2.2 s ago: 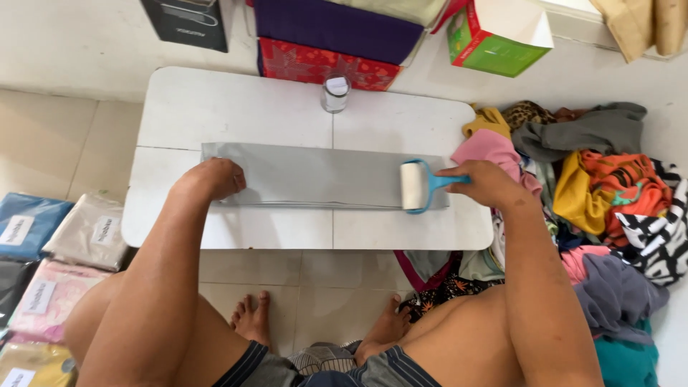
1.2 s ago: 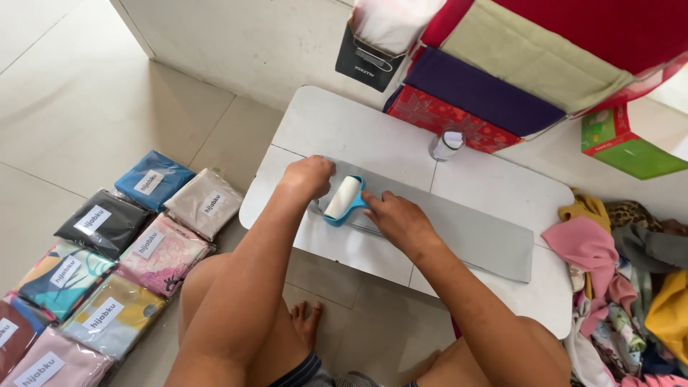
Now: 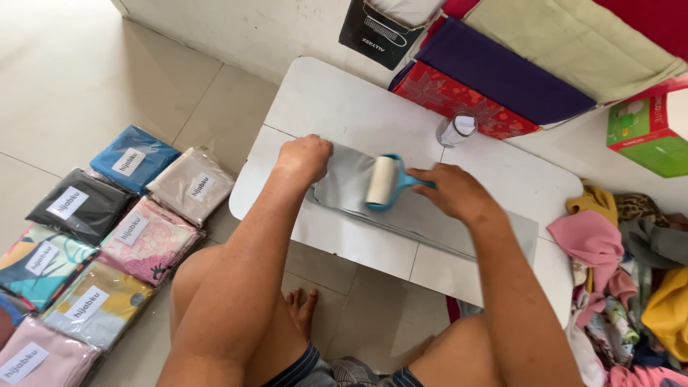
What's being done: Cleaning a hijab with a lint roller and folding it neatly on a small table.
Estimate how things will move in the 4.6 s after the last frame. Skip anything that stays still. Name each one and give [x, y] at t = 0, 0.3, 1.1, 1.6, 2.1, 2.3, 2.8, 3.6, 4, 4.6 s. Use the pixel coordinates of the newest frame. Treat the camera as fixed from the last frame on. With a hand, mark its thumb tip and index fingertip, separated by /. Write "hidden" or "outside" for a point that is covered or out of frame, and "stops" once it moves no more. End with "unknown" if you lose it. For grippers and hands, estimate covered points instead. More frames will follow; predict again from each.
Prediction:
blue lint roller: [389, 182] [357, 174] [472, 215] [560, 254] [543, 229] [533, 261] [534, 250] [480, 237] [539, 257] [415, 215]
left hand: [316, 163]/[323, 158] [317, 151]/[329, 146] [317, 174]/[330, 158] [336, 180]/[337, 158] [351, 197]/[349, 183] [352, 197]/[350, 182] [342, 195]/[337, 186] [325, 194]/[326, 192] [326, 191]/[318, 187] [342, 164]/[338, 148]
right hand: [417, 188]/[406, 174] [379, 176]/[369, 163] [498, 224]/[488, 207] [582, 285]/[577, 256] [559, 253]/[562, 235] [560, 273]/[561, 263] [564, 263]/[562, 252] [514, 253]/[498, 231] [569, 277]/[555, 254] [450, 226]/[431, 207]

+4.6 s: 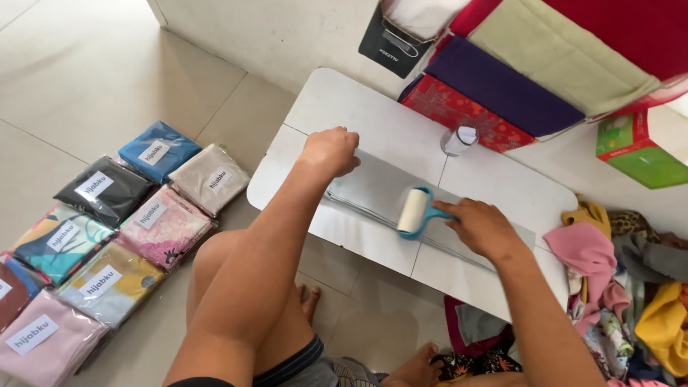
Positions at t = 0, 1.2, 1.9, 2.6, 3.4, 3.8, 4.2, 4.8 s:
blue lint roller: [418, 212] [358, 173] [358, 159] [545, 245] [531, 268] [539, 248] [523, 223] [495, 231]
folded grey hijab: [430, 215] [416, 220] [412, 216] [424, 210] [421, 212] [428, 216] [423, 213] [423, 212]
left hand: [352, 163]/[349, 149] [352, 144]/[351, 145] [342, 149]/[344, 147] [353, 177]/[353, 176] [352, 206]/[363, 183] [364, 198]/[362, 189] [344, 192]/[340, 194] [350, 176]/[341, 165]
right hand: [450, 222]/[433, 205] [388, 183]/[373, 166] [385, 167]/[371, 152] [585, 257]/[563, 235] [562, 290]/[547, 264] [562, 274]/[559, 255] [536, 244]/[541, 230] [526, 251]/[517, 227]

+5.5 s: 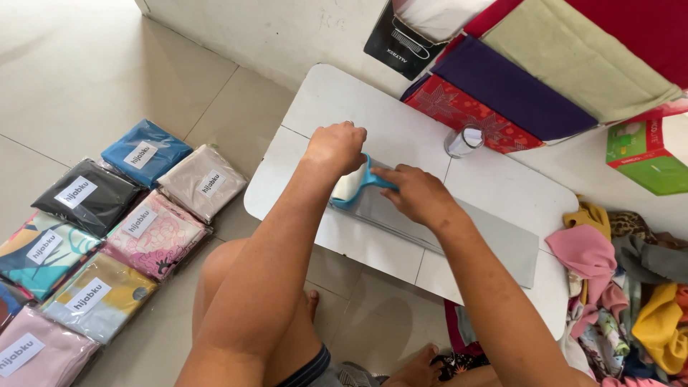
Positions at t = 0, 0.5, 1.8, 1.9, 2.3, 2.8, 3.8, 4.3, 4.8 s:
blue lint roller: [355, 181] [375, 173] [535, 254] [546, 261] [504, 243] [522, 254] [388, 195] [361, 167] [469, 215]
folded grey hijab: [421, 228] [429, 217] [425, 214] [425, 215] [428, 214] [432, 217] [430, 223] [445, 220] [425, 212]
left hand: [359, 159]/[358, 143] [362, 156]/[361, 143] [346, 186]/[348, 178] [346, 186]/[348, 177] [349, 195]/[347, 194] [336, 192]/[327, 191] [353, 165]/[353, 151] [339, 163]/[344, 152] [348, 195]/[340, 186]
right hand: [386, 192]/[373, 172] [408, 182]/[395, 165] [566, 269]/[559, 250] [578, 279]/[568, 258] [537, 261]/[526, 239] [557, 275]/[547, 251] [421, 204]/[408, 184] [388, 174]/[373, 157] [502, 228]/[490, 207]

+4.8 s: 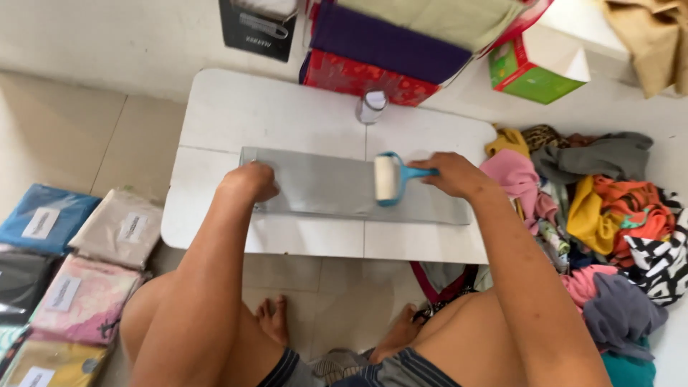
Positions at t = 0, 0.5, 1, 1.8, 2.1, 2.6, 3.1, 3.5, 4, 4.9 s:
blue lint roller: [392, 177] [482, 183] [454, 183] [432, 197] [376, 200] [477, 216] [365, 199] [263, 201] [363, 174] [414, 180]
folded grey hijab: [355, 187] [356, 189] [357, 188] [359, 188] [358, 191] [361, 191] [354, 190] [367, 193] [355, 186] [357, 187]
left hand: [274, 195]/[265, 189] [276, 189]/[270, 185] [279, 194]/[272, 193] [259, 198]/[263, 204] [261, 203]/[263, 207] [253, 199]/[260, 208] [274, 178]/[268, 167] [268, 169]/[264, 155] [258, 167]/[259, 158] [260, 187]/[255, 182]
right hand: [424, 180]/[409, 164] [501, 204]/[502, 188] [474, 194]/[475, 183] [464, 209]/[450, 188] [409, 209]/[393, 192] [506, 225]/[495, 207] [395, 201]/[379, 188] [294, 200]/[276, 183] [392, 175]/[378, 161] [447, 185]/[432, 169]

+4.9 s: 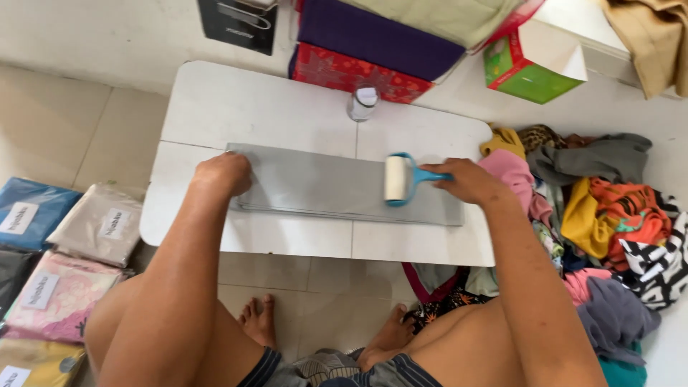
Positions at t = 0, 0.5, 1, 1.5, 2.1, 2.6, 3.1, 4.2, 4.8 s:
blue lint roller: [403, 178] [471, 167] [563, 51] [560, 78] stops
folded grey hijab: [345, 185] [348, 188] [349, 190] [354, 195] [355, 191] [371, 148] [332, 209] [354, 201] [355, 199]
left hand: [244, 183]/[239, 178] [252, 173]/[241, 164] [284, 163]/[279, 145] [265, 151]/[278, 140] [251, 167]/[254, 157] [245, 151]/[248, 139] [206, 216]/[213, 209] [258, 202]/[263, 182] [277, 217]/[272, 175]
right hand: [436, 184]/[421, 167] [514, 182]/[512, 157] [574, 87]/[591, 66] [494, 118]/[509, 102] [455, 190]/[451, 180] [489, 183]/[491, 170] [434, 255]/[430, 247] [455, 197]/[470, 172] [421, 228]/[429, 189]

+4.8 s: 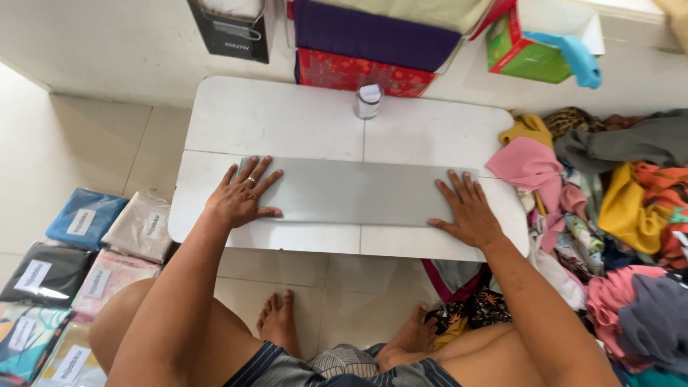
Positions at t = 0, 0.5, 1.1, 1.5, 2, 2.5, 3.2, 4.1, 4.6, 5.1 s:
blue lint roller: [568, 53] [569, 55] [546, 34] [414, 174] [370, 188] [488, 194] [510, 210] [470, 215] [416, 211] [271, 200]
folded grey hijab: [359, 193] [365, 209] [365, 209] [361, 199] [357, 195] [358, 197] [361, 197] [360, 199] [355, 203] [358, 197]
left hand: [283, 213]/[279, 173] [316, 192]/[318, 163] [312, 214]/[314, 190] [304, 201]/[314, 188] [304, 208]/[311, 196] [289, 208]/[295, 197] [257, 214]/[261, 208] [262, 226]/[265, 216] [239, 205]/[249, 198] [247, 182]/[250, 175]
right hand: [428, 222]/[437, 182] [573, 68]/[630, 55] [578, 53]/[623, 22] [446, 182]/[441, 162] [398, 191]/[389, 179] [516, 201]/[508, 183] [539, 217]/[528, 200] [503, 227]/[489, 208] [440, 221]/[426, 206] [286, 205]/[274, 193]

